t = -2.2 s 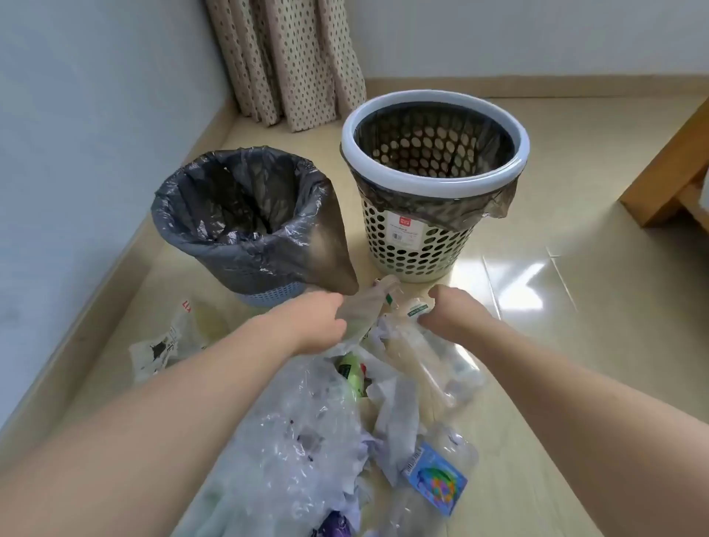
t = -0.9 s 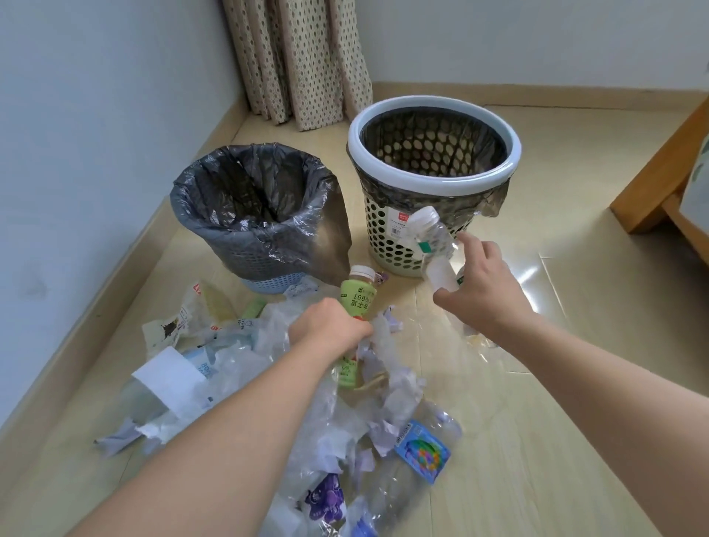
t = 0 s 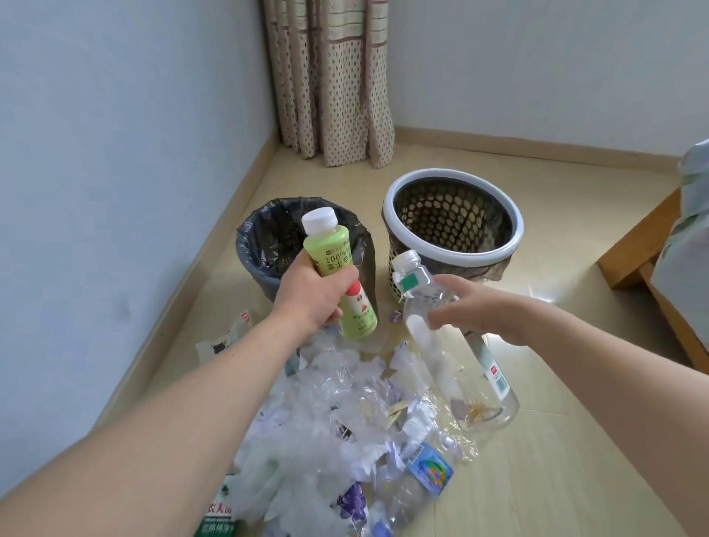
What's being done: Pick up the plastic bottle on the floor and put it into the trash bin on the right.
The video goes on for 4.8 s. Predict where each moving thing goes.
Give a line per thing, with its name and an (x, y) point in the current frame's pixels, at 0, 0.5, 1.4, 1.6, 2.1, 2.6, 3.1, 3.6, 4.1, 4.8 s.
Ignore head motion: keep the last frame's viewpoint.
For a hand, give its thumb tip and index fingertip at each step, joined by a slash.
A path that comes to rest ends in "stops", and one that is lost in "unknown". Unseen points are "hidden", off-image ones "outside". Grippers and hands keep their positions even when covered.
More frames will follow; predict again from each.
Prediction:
green apple juice bottle: (339, 273) (242, 216) (336, 292) (327, 290) (410, 264) (393, 275) (469, 193) (431, 230) (373, 298) (457, 187)
clear square bottle with white cap: (456, 345) (401, 342) (434, 336) (440, 335) (473, 295) (468, 293) (524, 225) (493, 256) (465, 226) (465, 199)
left hand: (353, 272)/(344, 268) (263, 215)/(260, 217) (351, 283)/(334, 282) (340, 281)/(326, 286) (415, 254)/(405, 256) (400, 267)/(392, 265) (480, 177)/(465, 178) (440, 214)/(430, 210) (384, 283)/(373, 284) (467, 167)/(445, 149)
right hand: (429, 325)/(423, 289) (341, 312)/(335, 272) (413, 326)/(380, 303) (424, 324)/(388, 309) (473, 270)/(432, 253) (470, 276)/(426, 254) (536, 198)/(486, 176) (493, 230)/(449, 213) (487, 221)/(451, 179) (483, 194)/(502, 155)

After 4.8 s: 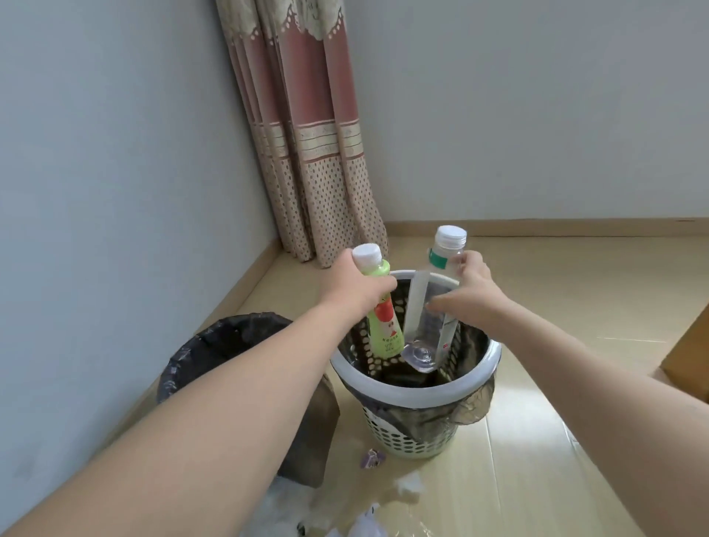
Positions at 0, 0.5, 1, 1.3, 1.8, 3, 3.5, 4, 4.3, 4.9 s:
green apple juice bottle: (379, 303) (394, 341) (393, 361) (391, 361) (397, 358) hidden (385, 346) stops
clear square bottle with white cap: (433, 303) (424, 335) (426, 355) (424, 350) (427, 351) (414, 340) stops
left hand: (395, 277)/(371, 257) (402, 330)/(381, 312) (393, 341)/(384, 323) (387, 337)/(384, 336) (385, 333)/(385, 331) (283, 342)/(285, 327) outside outside outside outside
right hand: (426, 305)/(451, 256) (420, 334)/(430, 308) (421, 336)/(427, 313) (414, 331)/(417, 298) (408, 310)/(412, 293) (340, 326)/(333, 290) (223, 514)/(210, 479) outside/(172, 530) outside/(180, 535) outside

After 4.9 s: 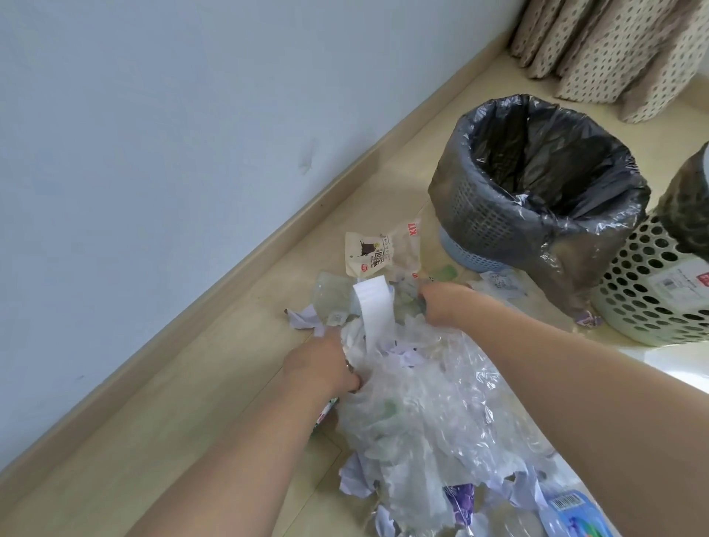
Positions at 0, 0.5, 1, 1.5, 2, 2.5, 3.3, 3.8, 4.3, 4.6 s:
water bottle with green cap and label: (327, 410) (387, 363) (525, 254) outside outside outside outside stops
small bottle with pale blue label: (360, 297) (373, 271) outside outside outside outside outside outside stops
white and purple Lux bottle: (459, 502) (459, 502) (459, 502) (459, 502) (459, 502) (459, 502) (459, 502) (459, 502) (459, 502) (454, 480)
left hand: (358, 381)/(337, 333) (320, 370)/(297, 352) (640, 129)/(575, 170) outside outside outside outside (607, 344)/(608, 293) (467, 478)/(496, 506) (453, 448)/(449, 431)
right hand: (433, 307)/(427, 303) (415, 266)/(418, 251) outside outside outside outside outside (690, 448)/(668, 407) outside/(511, 504) outside/(510, 495)

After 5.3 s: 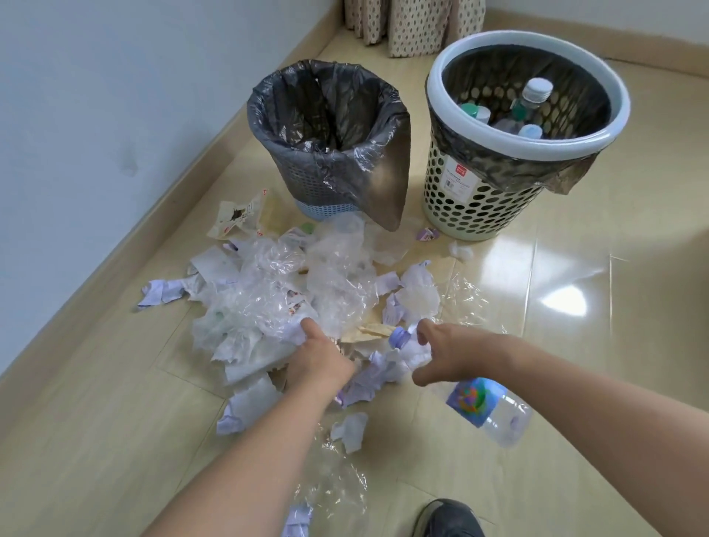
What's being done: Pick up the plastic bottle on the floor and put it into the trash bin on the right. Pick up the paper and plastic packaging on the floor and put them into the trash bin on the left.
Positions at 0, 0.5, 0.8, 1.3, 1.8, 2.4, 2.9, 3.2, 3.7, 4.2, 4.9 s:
white and purple Lux bottle: (325, 330) (330, 268) (406, 85) outside (511, 82) (496, 135) (494, 120) hidden hidden hidden hidden
clear bottle with blue cap and colorful label: (468, 392) (508, 289) (554, 106) (623, 41) (557, 98) (513, 152) (511, 141) (510, 135) stops
left hand: (348, 362)/(313, 333) (364, 258)/(348, 266) (441, 79)/(402, 52) outside (525, 50)/(504, 57) (481, 127)/(478, 123) (454, 53)/(445, 62) (292, 90)/(292, 101) (144, 292)/(151, 296) (152, 262)/(165, 262) (223, 231)/(221, 236)
right hand: (416, 377)/(424, 346) (418, 234)/(441, 260) outside/(530, 41) outside (562, 51)/(571, 45) (521, 137)/(524, 135) (518, 74)/(518, 58) (384, 63)/(375, 33) (283, 257)/(280, 238) (233, 236)/(249, 223) (289, 251)/(288, 252)

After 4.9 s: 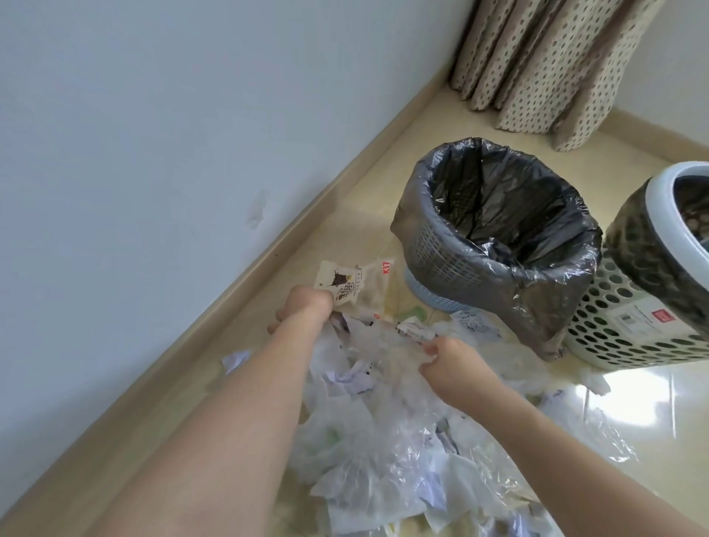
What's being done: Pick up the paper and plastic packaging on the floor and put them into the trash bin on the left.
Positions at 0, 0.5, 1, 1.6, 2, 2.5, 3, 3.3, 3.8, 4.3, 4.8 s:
cream printed snack wrapper: (353, 283) (332, 263) (357, 221) (530, 155) (482, 190) (468, 202) (454, 214) stops
crumpled clear plastic bag: (393, 382) (423, 361) (532, 231) (581, 147) (502, 232) (484, 252) (473, 237) stops
small white tissue scrap: hidden hidden hidden hidden hidden hidden hidden (343, 449) (335, 477) (304, 462) (331, 444)
large white tissue sheet: hidden hidden hidden hidden hidden hidden hidden (406, 470) (406, 470) (395, 457) (427, 479)
left hand: (328, 303)/(320, 306) (304, 268)/(306, 266) (279, 216)/(286, 206) (534, 102)/(538, 74) (481, 197)/(475, 189) unknown
right hand: (431, 363)/(425, 361) (474, 334)/(461, 327) (648, 182)/(664, 215) (634, 123)/(640, 116) (520, 198)/(525, 204) (500, 224)/(498, 232) (542, 235)/(526, 204) (459, 371)/(443, 345) (412, 424)/(407, 405) (407, 426)/(413, 427) (422, 404)/(432, 409)

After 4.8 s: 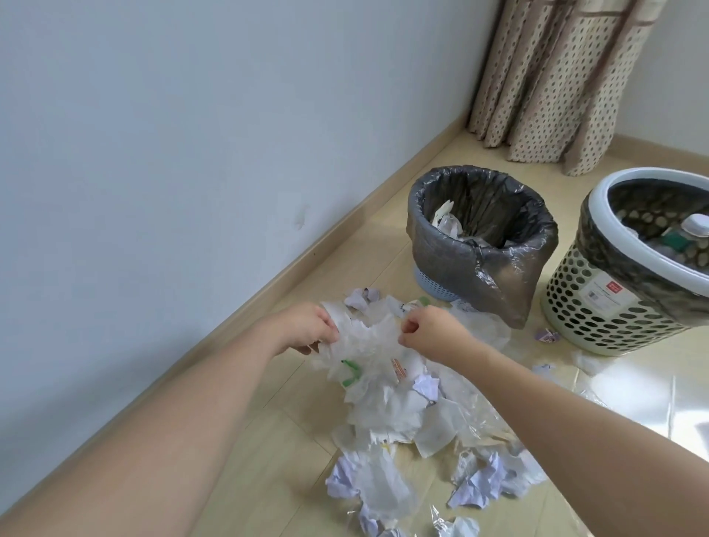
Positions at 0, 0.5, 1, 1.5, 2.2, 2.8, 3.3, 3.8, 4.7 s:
small white tissue scrap: (336, 349) (346, 336) (389, 312) (449, 281) (483, 273) (491, 306) (497, 334) (503, 172) hidden
large white tissue sheet: (388, 354) (455, 336) (498, 333) (603, 339) (638, 353) (629, 307) (635, 254) (554, 186) (493, 216)
left hand: (335, 339)/(334, 338) (339, 319)/(343, 314) (367, 281)/(375, 282) (426, 243)/(434, 244) (459, 233)/(472, 237) (534, 310)/(545, 317) (483, 286)/(491, 298) (479, 162)/(494, 157) (439, 210)/(449, 204)
right hand: (404, 339)/(411, 343) (451, 292)/(451, 296) (518, 277)/(511, 282) (562, 271)/(580, 277) (611, 285)/(604, 287) (626, 264)/(630, 268) (640, 209)/(643, 216) (588, 164)/(580, 160) (543, 228)/(531, 213)

